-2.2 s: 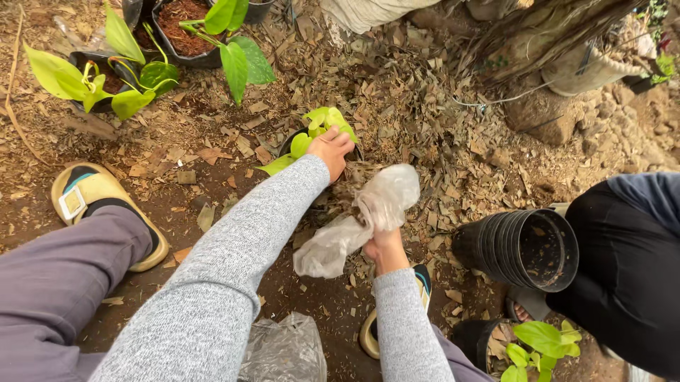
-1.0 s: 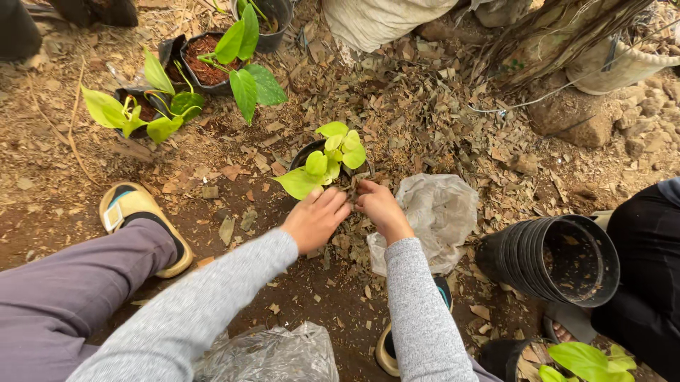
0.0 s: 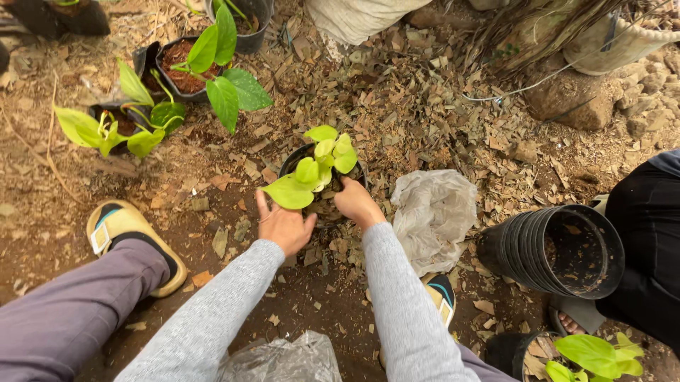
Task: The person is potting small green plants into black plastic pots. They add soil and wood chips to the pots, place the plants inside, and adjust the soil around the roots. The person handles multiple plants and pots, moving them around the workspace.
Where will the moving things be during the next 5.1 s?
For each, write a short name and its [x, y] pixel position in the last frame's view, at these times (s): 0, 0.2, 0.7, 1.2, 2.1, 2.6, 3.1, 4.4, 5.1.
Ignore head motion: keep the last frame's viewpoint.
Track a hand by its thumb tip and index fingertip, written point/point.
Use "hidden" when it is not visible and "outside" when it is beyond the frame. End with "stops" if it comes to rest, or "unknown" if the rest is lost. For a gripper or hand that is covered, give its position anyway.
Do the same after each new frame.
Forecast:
black pot with lime-green plant: [321, 178] [320, 176] [321, 183] [323, 187] [326, 197] stops
left hand: [313, 213]/[298, 193] [286, 196]/[288, 175] [308, 171]/[321, 156] [309, 177]/[319, 168] [312, 178]/[308, 174] [330, 140]/[329, 152] [350, 168]/[352, 170] [308, 156]/[319, 143] [299, 182]/[295, 185]
right hand: [335, 194]/[337, 179] [352, 197]/[352, 177] [349, 195]/[345, 165] [321, 188]/[325, 173] [351, 161]/[369, 134] [370, 160]/[377, 143] [385, 167]/[379, 154] [354, 168]/[343, 156] [359, 201]/[350, 180]

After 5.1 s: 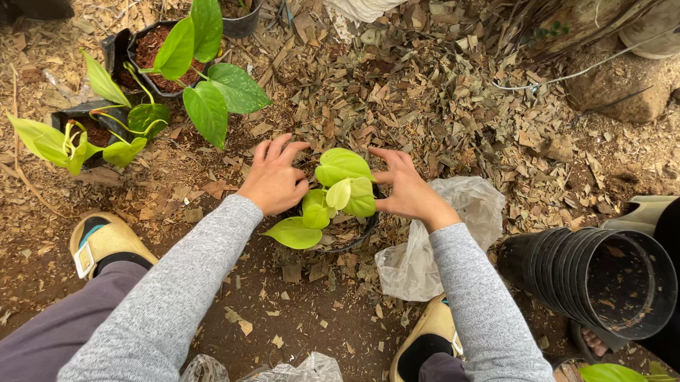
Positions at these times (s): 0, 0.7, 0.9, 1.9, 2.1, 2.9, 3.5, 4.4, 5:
black pot with lime-green plant: [331, 204] [324, 204] [321, 198] stops
left hand: [302, 185]/[297, 187] [293, 182]/[292, 162] [282, 192]/[270, 175] [283, 204]/[298, 192] [282, 212]/[310, 201] [308, 210]/[338, 187] [327, 196]/[329, 163] [327, 188]/[323, 156] [286, 209]/[282, 179]
right hand: [370, 207]/[360, 183] [376, 181]/[368, 161] [378, 179]/[376, 151] [398, 193]/[400, 171] [408, 197]/[406, 190] [382, 191]/[388, 173] [356, 216]/[361, 210] [300, 242]/[300, 218] [345, 216]/[360, 180]

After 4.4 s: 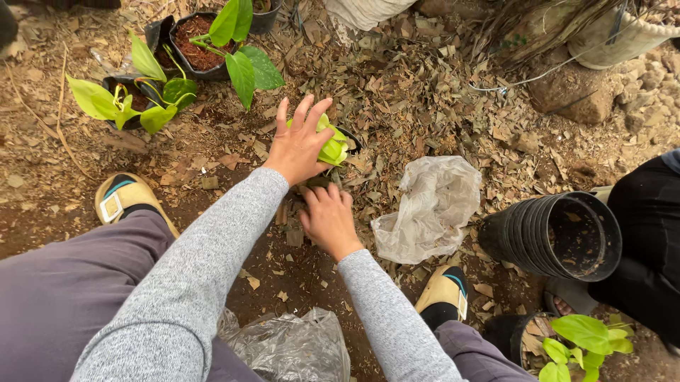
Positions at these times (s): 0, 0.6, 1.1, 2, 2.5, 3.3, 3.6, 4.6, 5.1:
black pot with lime-green plant: [325, 151] [325, 151] [325, 151] [325, 151] [329, 166] [323, 179] [322, 180] [333, 174] [347, 175]
translucent white plastic bag: [430, 209] [430, 209] [430, 209] [430, 209] [431, 211] [417, 160] [414, 173] [382, 255] [361, 287]
left hand: [328, 165]/[327, 134] [291, 184]/[288, 158] [293, 179]/[285, 182] [297, 181]/[293, 165] [298, 154]/[291, 137] [301, 168]/[298, 157] [294, 175]/[292, 161] [329, 197]/[303, 148] [354, 176]/[329, 134]
right hand: [303, 210]/[304, 189] [342, 194]/[356, 163] [344, 193]/[349, 172] [348, 178]/[336, 159] [414, 206]/[434, 195] [399, 165]/[409, 141] [409, 171]/[410, 154] [398, 204]/[397, 203] [376, 243]/[374, 240]

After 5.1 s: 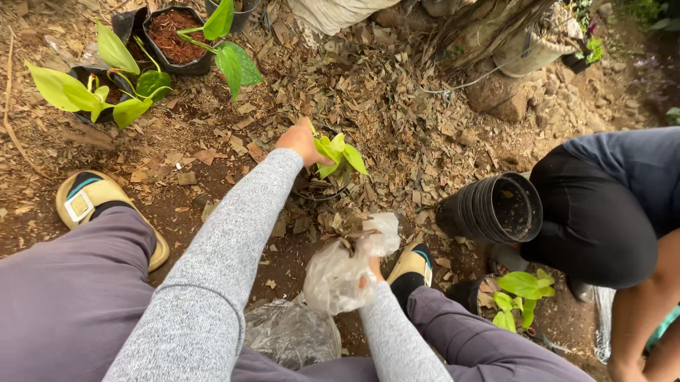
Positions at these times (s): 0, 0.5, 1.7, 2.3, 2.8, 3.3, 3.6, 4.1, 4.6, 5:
black pot with lime-green plant: [327, 164] [330, 147] [307, 168] [305, 173] [311, 169] [309, 175] [307, 172] [307, 172] [307, 172] [315, 168]
translucent white plastic bag: [346, 265] [325, 195] [363, 211] [373, 151] [336, 128] [344, 127] [384, 139] [412, 157] stops
left hand: [331, 167]/[304, 129] [334, 155]/[304, 112] [284, 171]/[272, 162] [287, 131]/[290, 134] [336, 187]/[337, 180] [326, 180]/[334, 165] [279, 165]/[280, 137] [289, 173]/[288, 147] [279, 159]/[277, 133] [293, 182]/[276, 139]
right hand: [353, 227]/[350, 226] [324, 174]/[322, 170] [365, 181]/[363, 169] [363, 154]/[357, 151] [333, 128]/[323, 124] [339, 128]/[329, 111] [376, 144]/[374, 135] [323, 159]/[312, 146] [342, 166]/[337, 148] [343, 174]/[343, 159]

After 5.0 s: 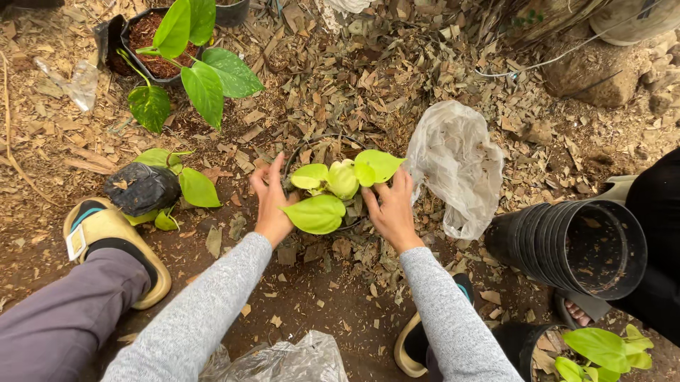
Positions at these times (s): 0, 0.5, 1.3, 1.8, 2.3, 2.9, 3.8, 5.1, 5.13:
black pot with lime-green plant: [331, 185] [331, 183] [332, 199] [333, 195] [328, 189] [322, 188] [322, 188] [328, 197] [329, 197]
left hand: [307, 200]/[286, 151] [300, 187]/[307, 163] [366, 194]/[364, 169] [330, 192]/[340, 193] [328, 202]/[334, 204] [306, 150]/[297, 136] [285, 179]/[293, 151] [300, 168]/[307, 153] [300, 169]/[305, 153]
right hand: [365, 191]/[366, 172] [362, 175]/[371, 148] [380, 136]/[394, 118] [399, 150]/[398, 143] [352, 155]/[330, 142] [345, 165]/[341, 150] [335, 166]/[319, 143] [388, 118]/[408, 102] [388, 119]/[408, 104]

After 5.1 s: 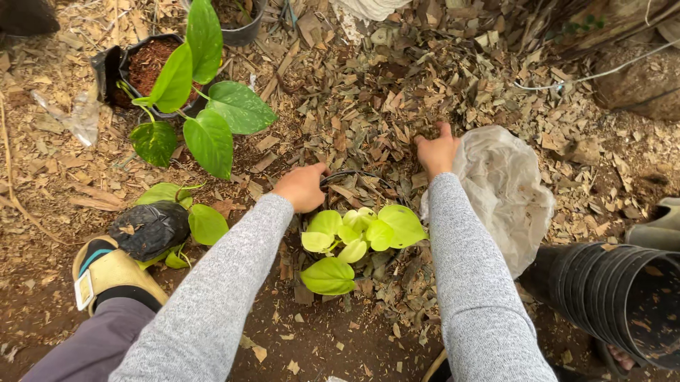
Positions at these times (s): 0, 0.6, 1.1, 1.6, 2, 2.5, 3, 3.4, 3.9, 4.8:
black pot with lime-green plant: [350, 225] [358, 214] [370, 222] [365, 212] [363, 214] [358, 223] stops
left hand: [318, 194]/[324, 175] [317, 237]/[295, 215] [371, 232]/[353, 217] [369, 194]/[349, 182] [349, 195]/[348, 186] [323, 225]/[323, 187] [320, 228]/[334, 175] [303, 215]/[331, 190] [331, 167]/[328, 159] [340, 161]/[339, 157]
right hand: [415, 135]/[438, 118] [455, 162]/[464, 151] [394, 291]/[394, 279] [361, 245]/[363, 230] [383, 236]/[389, 216] [378, 235]/[414, 211] [386, 232]/[387, 185] [385, 215]/[376, 188] [418, 177]/[427, 156] [432, 162]/[437, 144]

